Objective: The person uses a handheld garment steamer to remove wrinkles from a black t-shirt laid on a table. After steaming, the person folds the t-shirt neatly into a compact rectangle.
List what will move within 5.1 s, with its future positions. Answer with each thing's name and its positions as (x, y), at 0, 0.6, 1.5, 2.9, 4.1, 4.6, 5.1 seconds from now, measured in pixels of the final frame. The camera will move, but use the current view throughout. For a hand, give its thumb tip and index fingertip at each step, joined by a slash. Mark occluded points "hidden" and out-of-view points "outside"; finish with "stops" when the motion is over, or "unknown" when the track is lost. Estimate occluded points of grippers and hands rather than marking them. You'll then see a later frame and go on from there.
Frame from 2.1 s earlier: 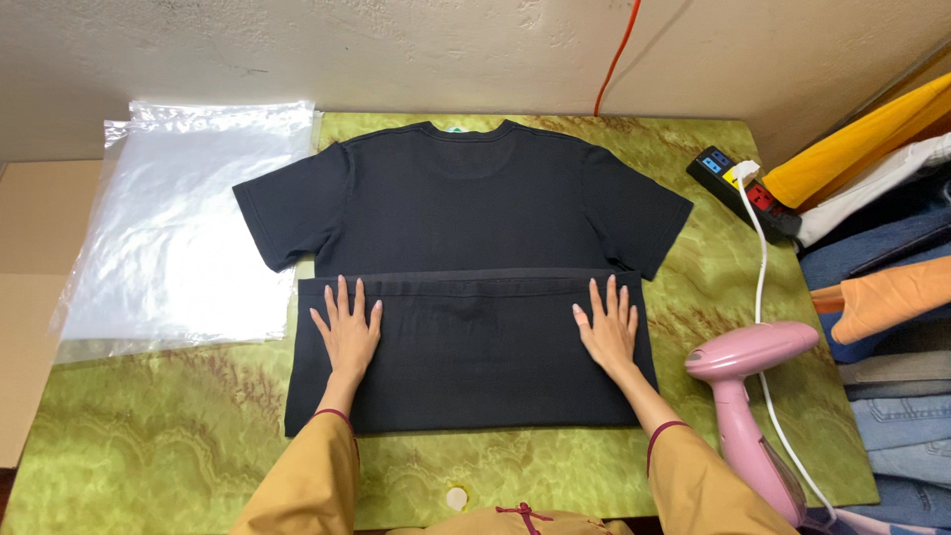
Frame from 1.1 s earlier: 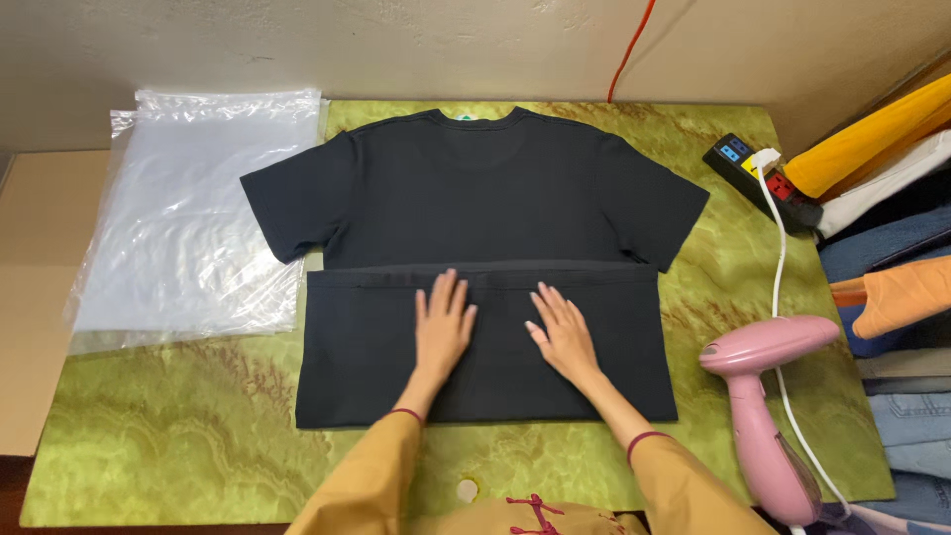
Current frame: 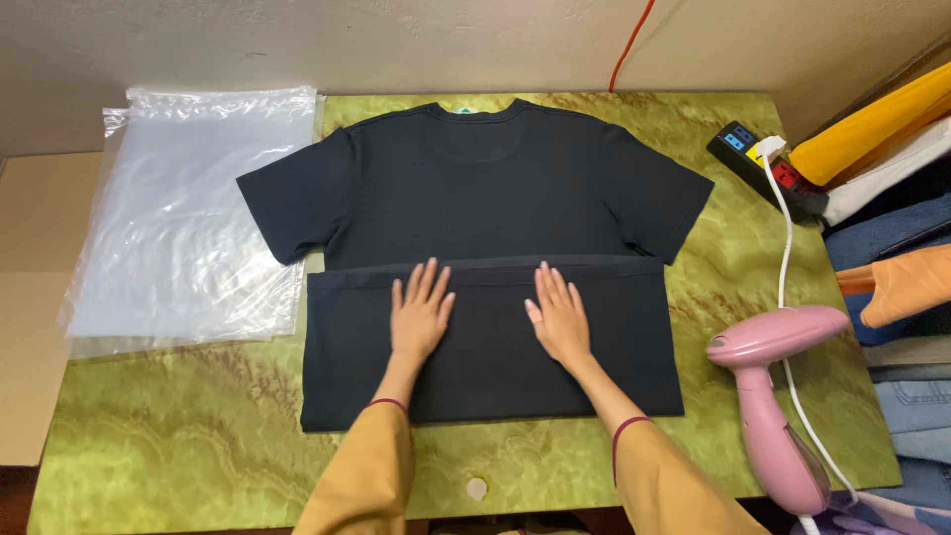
black t-shirt: (483, 263) (483, 263) (483, 263) (457, 247) (493, 261) (530, 261) (544, 256)
left hand: (452, 297)/(449, 269) (484, 321)/(467, 292) (325, 376)/(309, 353) (297, 159)/(301, 150) (347, 290)/(336, 284) (491, 294)/(467, 288) (441, 303)/(421, 323)
right hand: (528, 303)/(537, 272) (515, 334)/(524, 301) (632, 364)/(638, 332) (277, 163)/(317, 162) (368, 170)/(416, 148) (514, 174)/(547, 155) (528, 214)/(547, 175)

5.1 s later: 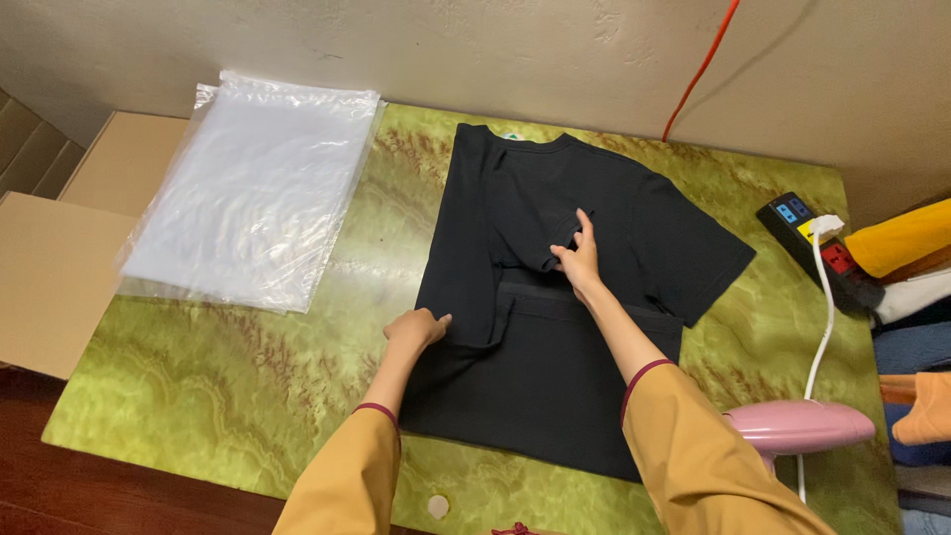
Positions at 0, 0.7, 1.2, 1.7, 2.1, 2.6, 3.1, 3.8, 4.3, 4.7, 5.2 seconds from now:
left hand: (448, 314)/(426, 330) (469, 331)/(464, 337) (495, 369)/(485, 339) (475, 271)/(467, 250) (500, 223)/(492, 205) (504, 213)/(495, 194) (503, 165)/(492, 147) (485, 167)/(472, 151) (466, 166)/(465, 152) (473, 159)/(466, 143) (489, 162)/(480, 141)
right hand: (551, 245)/(578, 210) (549, 259)/(563, 242) (548, 265)/(562, 247) (561, 250)/(583, 237) (563, 208)/(570, 195) (555, 222)/(585, 200) (550, 239)/(566, 217) (544, 238)/(561, 217) (542, 232)/(559, 214) (543, 235)/(556, 219) (548, 233)/(559, 211)

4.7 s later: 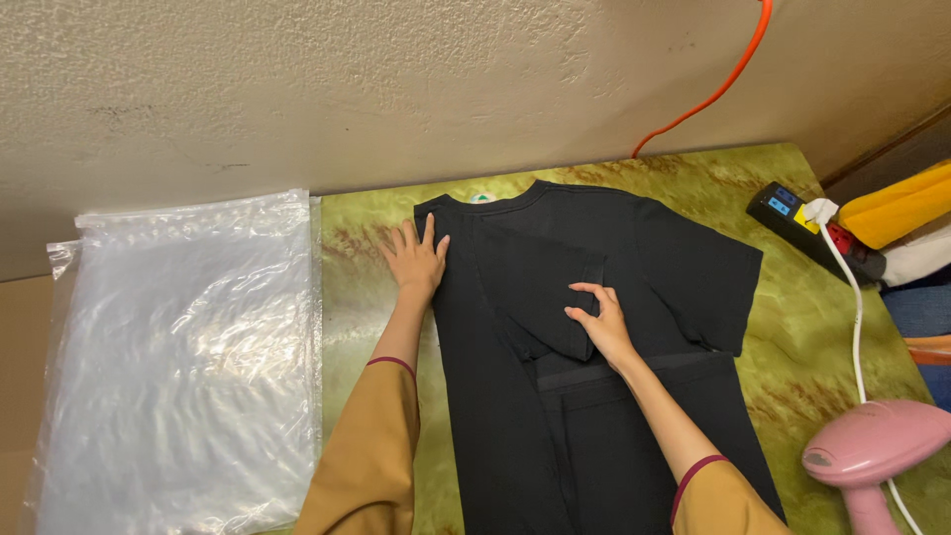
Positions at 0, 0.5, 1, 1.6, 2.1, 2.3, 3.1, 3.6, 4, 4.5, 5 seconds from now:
black t-shirt: (582, 369) (582, 368) (584, 366) (586, 367) (589, 373) (589, 373) (587, 371) (572, 360) (579, 372) (555, 369) (540, 366)
left hand: (447, 238)/(430, 219) (472, 242)/(451, 218) (473, 234)/(453, 214) (451, 304)/(443, 282) (526, 342)/(517, 308) (537, 361)/(526, 326) (742, 445)/(698, 439) (695, 428)/(673, 418) (721, 440)/(682, 417) (630, 443)/(613, 413) (604, 449)/(583, 435)
right hand: (566, 313)/(572, 289) (573, 311)/(575, 281) (573, 316)/(580, 288) (480, 323)/(469, 279) (560, 353)/(553, 334) (642, 394)/(642, 376) (736, 485)/(726, 447) (739, 361)/(737, 350) (735, 294)/(745, 289) (650, 224)/(651, 214) (603, 240)/(604, 227)

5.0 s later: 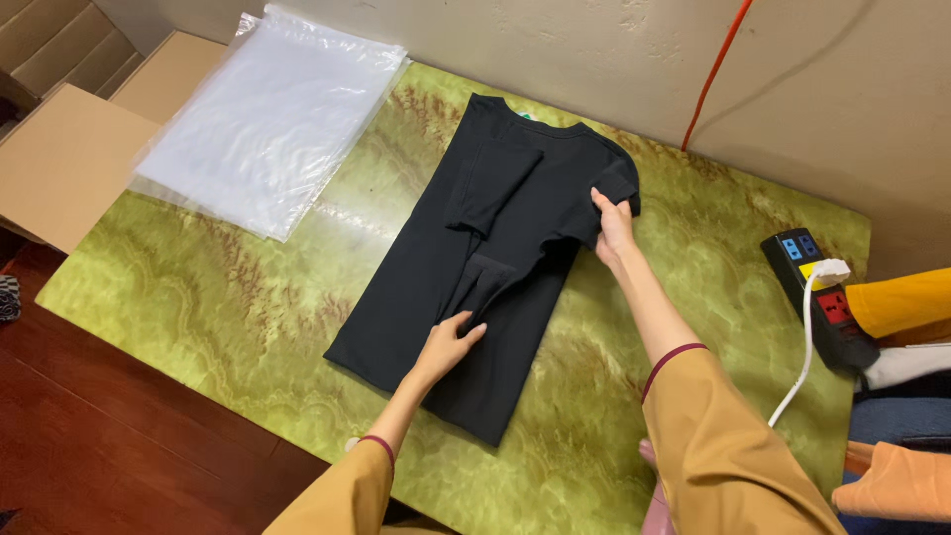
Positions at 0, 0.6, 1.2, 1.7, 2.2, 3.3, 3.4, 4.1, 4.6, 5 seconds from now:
left hand: (480, 326)/(477, 316) (476, 324)/(468, 322) (446, 383)/(436, 374) (435, 380)/(419, 381) (434, 381)/(425, 376) (466, 288)/(458, 283) (468, 274)/(463, 267) (476, 163)/(455, 169) (446, 177)/(447, 186) (443, 175)/(444, 187)
right hand: (591, 187)/(604, 183) (589, 195)/(600, 190) (583, 201)/(599, 189) (580, 207)/(599, 195) (587, 215)/(610, 201) (576, 202)/(608, 188) (567, 200)/(599, 185) (519, 202)/(520, 188) (540, 182)/(556, 159) (576, 170)/(605, 160)

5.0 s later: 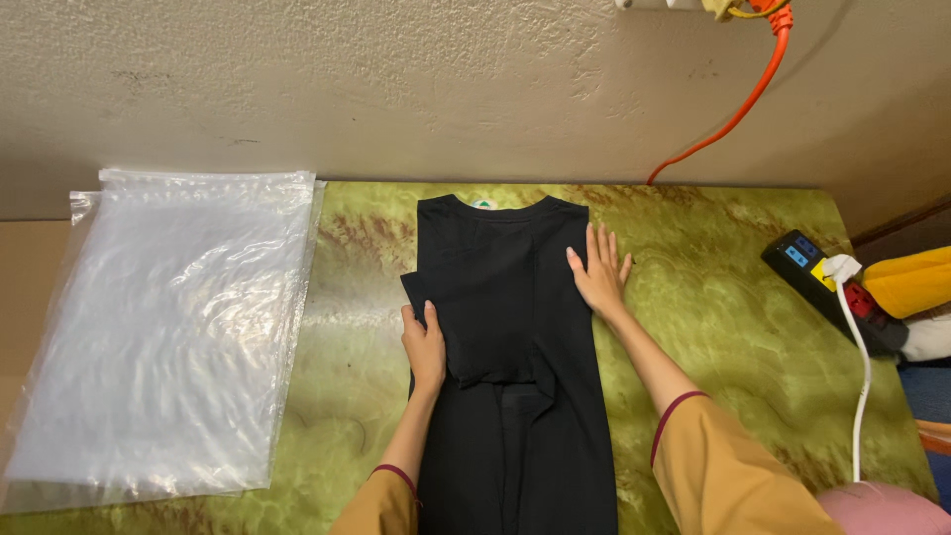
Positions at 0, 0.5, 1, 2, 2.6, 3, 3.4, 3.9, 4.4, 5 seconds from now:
black t-shirt: (505, 379) (510, 384) (503, 393) (504, 392) (504, 395) (504, 396) (505, 397) (505, 398) (508, 403) (513, 419)
left hand: (423, 306)/(427, 317) (432, 304)/(428, 308) (561, 397)/(535, 405) (536, 406)/(515, 388) (537, 425)/(510, 406) (523, 440)/(516, 425) (542, 468)/(514, 438) (540, 496)/(516, 458) (541, 527)/(512, 485) outside
right hand: (568, 250)/(589, 225) (579, 344)/(583, 310) (582, 413)/(582, 389) (530, 467)/(556, 396) (561, 448)/(565, 410) (573, 446)/(575, 412) (585, 473)/(582, 440) (597, 477)/(593, 443) (618, 530)/(624, 484) outside

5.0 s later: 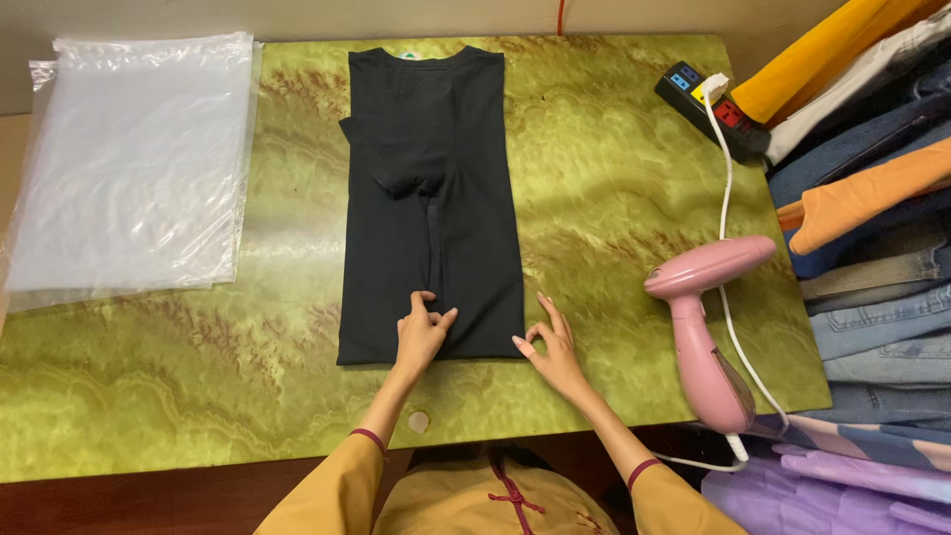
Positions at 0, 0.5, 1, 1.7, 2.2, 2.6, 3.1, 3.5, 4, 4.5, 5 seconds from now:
left hand: (454, 313)/(435, 301) (455, 331)/(431, 319) (449, 345)/(434, 333) (446, 315)/(447, 299) (518, 308)/(509, 277) (474, 279)/(460, 270) (452, 260)/(442, 257) (445, 249)/(440, 256) (440, 244)/(437, 236) (502, 258)/(492, 232) (513, 238)/(502, 212)
right hand: (514, 342)/(530, 345) (519, 347)/(530, 350) (517, 348)/(529, 333) (499, 351)/(504, 306) (507, 306)/(506, 276) (502, 302)/(505, 272) (494, 309)/(501, 275) (495, 310)/(500, 275) (493, 311)/(498, 276) (510, 294)/(506, 278) (512, 262)/(508, 255)

